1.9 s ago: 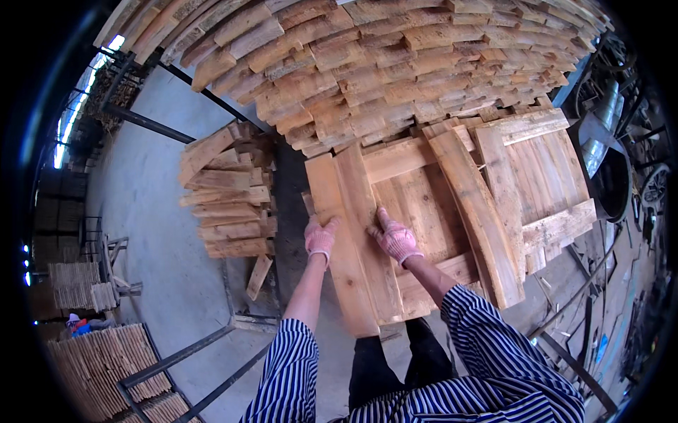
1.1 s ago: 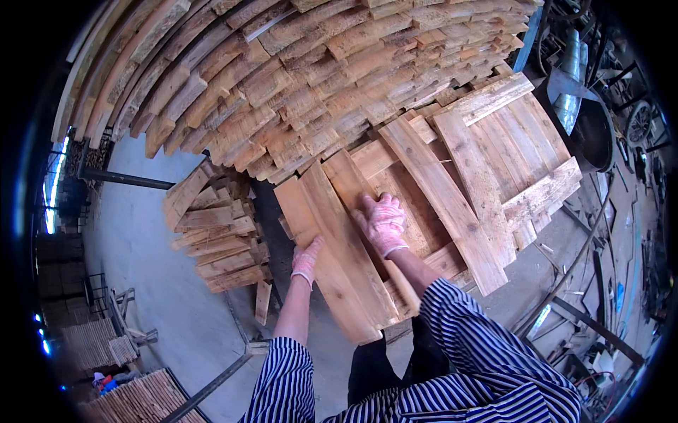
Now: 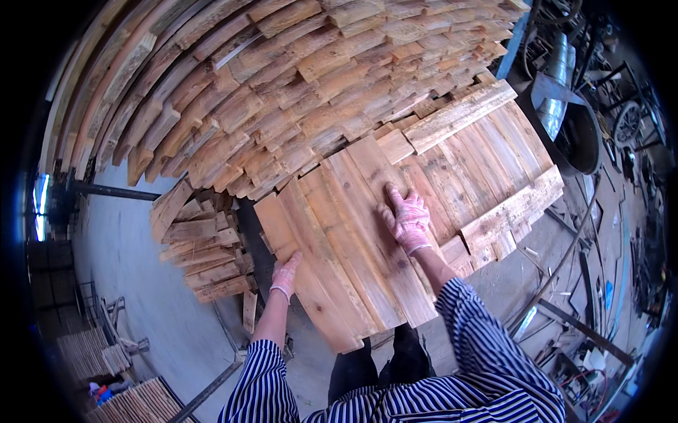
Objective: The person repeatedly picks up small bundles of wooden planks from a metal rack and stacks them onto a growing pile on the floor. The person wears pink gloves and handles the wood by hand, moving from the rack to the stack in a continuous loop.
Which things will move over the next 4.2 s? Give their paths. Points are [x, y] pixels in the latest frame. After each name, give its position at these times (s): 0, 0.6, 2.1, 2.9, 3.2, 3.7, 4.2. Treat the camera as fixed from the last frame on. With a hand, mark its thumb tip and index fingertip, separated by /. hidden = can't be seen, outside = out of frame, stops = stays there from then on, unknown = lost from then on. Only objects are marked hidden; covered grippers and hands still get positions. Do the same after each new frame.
pale wooden plank: [394, 227] [402, 209] stops
bundle of wide wooden planks: [193, 228] [193, 228] [193, 233] [182, 223] [186, 241] [161, 266] [132, 242]
left hand: [300, 252]/[293, 253] [310, 258]/[296, 260] [195, 229]/[204, 235] [181, 230]/[192, 236] [180, 247]/[187, 241] [147, 285]/[159, 267] [172, 294]/[170, 277]
right hand: [389, 206]/[398, 184] [310, 236]/[311, 211] [185, 212]/[186, 193] [165, 211]/[178, 216] [191, 242]/[197, 243] [162, 297]/[176, 277] [153, 333]/[138, 261]

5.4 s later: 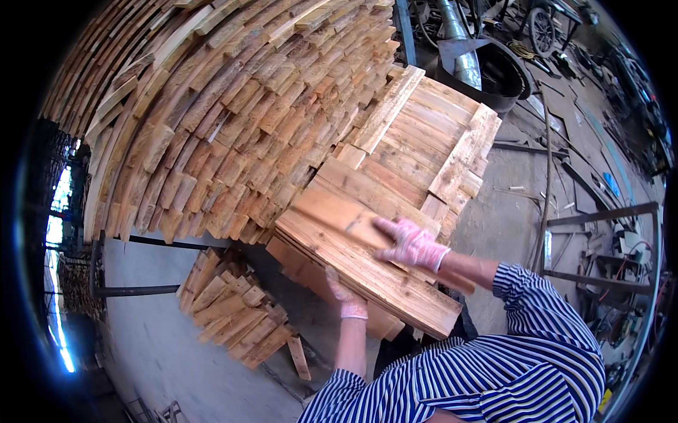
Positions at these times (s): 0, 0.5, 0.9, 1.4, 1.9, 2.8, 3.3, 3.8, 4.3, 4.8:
bundle of wide wooden planks: [366, 262] [383, 235] [397, 197] [392, 180] [410, 181] [411, 146] [404, 162] stops
left hand: [327, 269]/[337, 250] [355, 227]/[363, 219] [379, 187]/[386, 182] [380, 169]/[392, 166] [381, 168]/[395, 169] [443, 186]/[405, 162] [316, 308]/[300, 307] [320, 412]/[320, 414] [240, 333]/[244, 333] [218, 285]/[222, 308]
right hand: [377, 255]/[378, 218] [389, 205]/[388, 190] [407, 170]/[406, 140] [411, 185]/[400, 154] [408, 159]/[404, 137] [427, 138]/[422, 126] [395, 238]/[388, 213] [368, 273]/[370, 237] [230, 304]/[223, 288] [203, 276]/[202, 267]

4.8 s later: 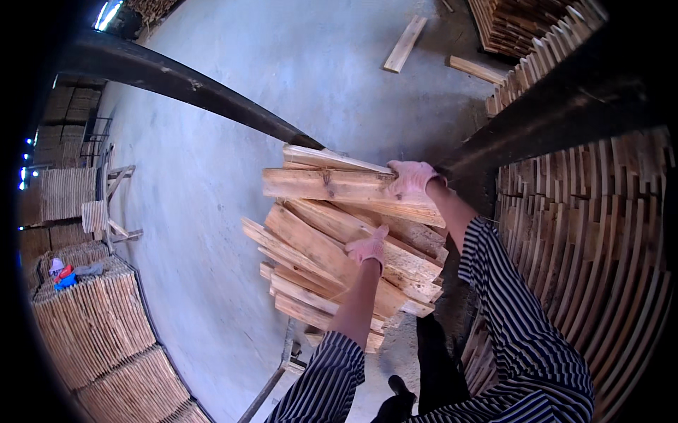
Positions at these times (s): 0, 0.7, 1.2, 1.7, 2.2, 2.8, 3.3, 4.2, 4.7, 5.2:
bundle of thick wooden planks: [358, 211] [359, 222] [349, 260] [366, 328] outside outside outside [555, 419] [582, 401] [578, 392]
narrow wooden plank: hidden hidden hidden hidden hidden hidden hidden [578, 385] [584, 362] [584, 362]
left hand: [388, 227]/[348, 249] [353, 226]/[361, 223] [327, 284]/[350, 273] [354, 344]/[365, 337] outside outside outside outside/[566, 412] [586, 406]/[586, 390] [592, 393]/[590, 380]
right hand: [389, 197]/[393, 167] [394, 202]/[411, 184] [367, 303]/[392, 267] [389, 372]/[382, 361] outside unknown

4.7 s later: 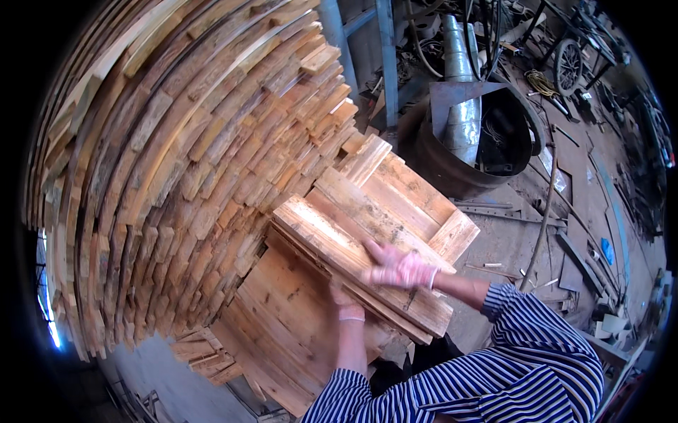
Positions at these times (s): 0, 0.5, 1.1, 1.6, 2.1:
bundle of thick wooden planks: [358, 270] [389, 256] [392, 235] [391, 229] [342, 277]
thick wooden plank: hidden hidden [398, 228] [397, 220] [465, 270]
left hand: [339, 275]/[351, 256] [354, 250]/[370, 237] [370, 223]/[373, 216] [368, 214]/[377, 208] [359, 287]/[340, 271]
right hand: [371, 272]/[379, 231] [415, 215]/[419, 191] [422, 192]/[422, 168] [402, 211]/[404, 184] [459, 284]/[451, 265]

